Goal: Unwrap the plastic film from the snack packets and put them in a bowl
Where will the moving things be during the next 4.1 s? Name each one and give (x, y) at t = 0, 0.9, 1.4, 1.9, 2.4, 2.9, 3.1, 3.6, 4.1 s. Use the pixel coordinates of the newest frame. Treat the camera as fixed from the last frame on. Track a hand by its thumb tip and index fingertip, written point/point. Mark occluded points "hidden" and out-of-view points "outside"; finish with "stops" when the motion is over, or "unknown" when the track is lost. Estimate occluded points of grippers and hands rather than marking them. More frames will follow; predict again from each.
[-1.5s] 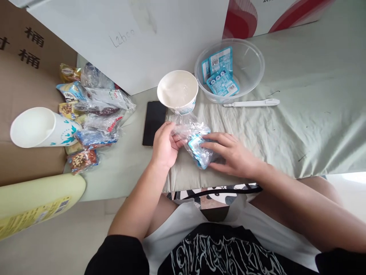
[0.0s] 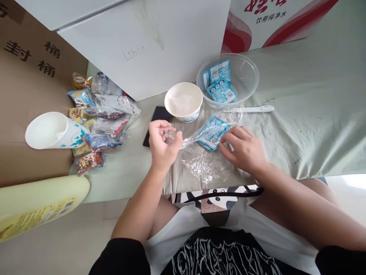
clear plastic film: (197, 149) (204, 145) (194, 148) (203, 154) (205, 154) (210, 149) (205, 150) (207, 169) (211, 140)
blue snack packets: (213, 133) (218, 137) (237, 135) (229, 113) (218, 116) (251, 74) (237, 84) stops
blue snack packet: hidden hidden (231, 128) (241, 68) stops
left hand: (181, 132)/(172, 129) (185, 137)/(182, 143) (174, 131)/(170, 136) (186, 140)/(179, 145) (188, 138)/(182, 143) (188, 138)/(181, 143) (187, 139)/(180, 144) (180, 149)/(170, 153) (189, 132)/(179, 118)
right hand: (220, 143)/(221, 145) (214, 148)/(213, 131) (243, 127)/(243, 140) (232, 126)/(244, 97) (223, 125)/(224, 113) (252, 91)/(263, 69) (238, 120)/(244, 97) (216, 155)/(209, 129) (230, 119)/(232, 120)

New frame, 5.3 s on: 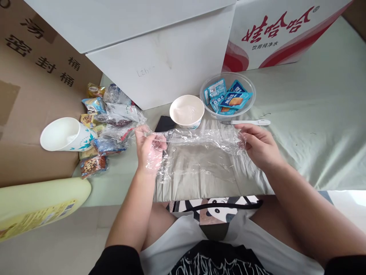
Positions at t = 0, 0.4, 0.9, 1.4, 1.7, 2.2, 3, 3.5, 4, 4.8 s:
left hand: (158, 133)/(147, 133) (162, 134)/(152, 136) (159, 134)/(150, 128) (161, 135)/(154, 139) (162, 134)/(157, 132) (160, 135)/(150, 133) (157, 129)/(142, 139) (159, 132)/(156, 132) (165, 133)/(159, 127) (168, 133)/(166, 127)
right hand: (239, 135)/(235, 130) (242, 135)/(247, 137) (242, 132)/(241, 122) (241, 139)/(241, 142) (240, 133)/(236, 127) (244, 139)/(248, 142) (240, 137)/(237, 138) (239, 138)/(234, 139) (229, 141)/(224, 140) (232, 138)/(229, 139)

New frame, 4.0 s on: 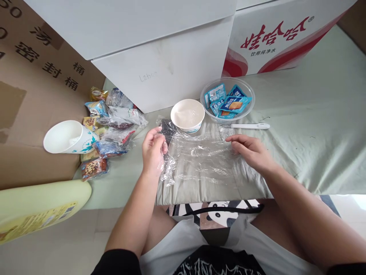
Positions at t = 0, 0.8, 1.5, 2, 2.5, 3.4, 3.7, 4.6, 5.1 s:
clear plastic film: (199, 155) (200, 156) (204, 156) (213, 158) (203, 181) (217, 169) (208, 162) (202, 160) (196, 165)
left hand: (166, 136)/(161, 130) (169, 136)/(167, 130) (177, 152)/(176, 134) (168, 146)/(163, 156) (173, 137)/(184, 149) (200, 149)/(195, 135) (206, 157)/(204, 144) (202, 149)/(191, 129) (185, 140)/(176, 128)
right hand: (230, 144)/(225, 143) (232, 141)/(229, 142) (232, 143)/(230, 145) (252, 143)/(257, 148) (205, 175)/(205, 172) (211, 158)/(213, 155) (221, 146)/(224, 148) (218, 149)/(222, 138) (214, 158)/(210, 158)

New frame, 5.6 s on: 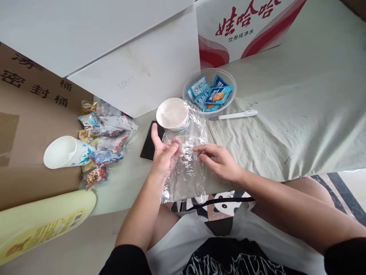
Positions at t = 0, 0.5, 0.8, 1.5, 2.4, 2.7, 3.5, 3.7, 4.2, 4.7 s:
clear plastic film: (186, 159) (192, 157) (193, 158) (190, 174) (190, 173) (190, 172) (189, 172) (190, 172) (187, 165) (193, 161)
left hand: (179, 144)/(153, 123) (193, 157)/(188, 141) (187, 154)/(186, 153) (193, 158)/(186, 164) (193, 158)/(190, 157) (193, 157)/(190, 158) (193, 156)/(191, 156) (192, 154)/(187, 156) (182, 148)/(178, 148) (189, 150)/(187, 149)
right hand: (200, 156)/(190, 152) (201, 153)/(196, 152) (204, 151)/(200, 151) (199, 157)/(199, 155) (199, 158)/(201, 160) (199, 159)/(201, 161) (199, 158)/(201, 160) (200, 156)/(202, 158) (197, 159)/(203, 161) (197, 157)/(200, 155)

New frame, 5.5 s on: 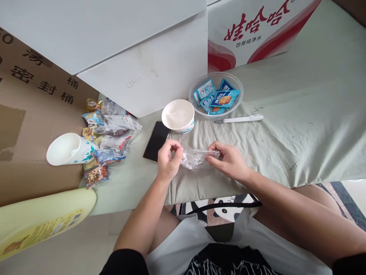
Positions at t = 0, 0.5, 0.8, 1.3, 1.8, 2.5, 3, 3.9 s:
clear plastic film: (196, 159) (202, 158) (204, 159) (206, 163) (200, 162) (163, 146) (181, 116) (177, 115)
left hand: (183, 148)/(182, 150) (189, 150)/(187, 156) (198, 156)/(196, 159) (202, 161)/(197, 164) (196, 156)/(192, 162) (158, 146)/(152, 149) (182, 115)/(185, 113) unknown
right hand: (207, 157)/(210, 156) (209, 155)/(211, 156) (203, 163)/(209, 162) (202, 164)/(208, 164) (205, 158)/(202, 148) (209, 155)/(210, 158) (212, 150)/(213, 155) (203, 154)/(206, 158)

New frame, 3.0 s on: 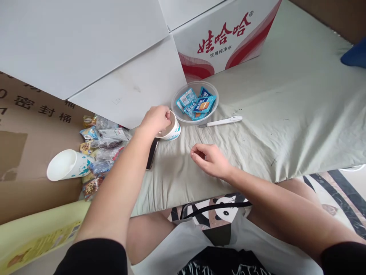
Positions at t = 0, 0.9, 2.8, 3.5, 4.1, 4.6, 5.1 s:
white utility knife: (222, 121) (222, 121) (222, 121) (222, 121) (218, 132) (195, 171) (194, 180)
film-wrapped white snack packets: (113, 135) hidden hidden (172, 159) (171, 159) (173, 159) (176, 156)
right hand: (192, 155)/(194, 160) (187, 159)/(191, 163) (196, 151)/(198, 154) (205, 145)/(202, 135) (212, 137)/(211, 134) (192, 172)/(180, 162) (190, 178)/(187, 178)

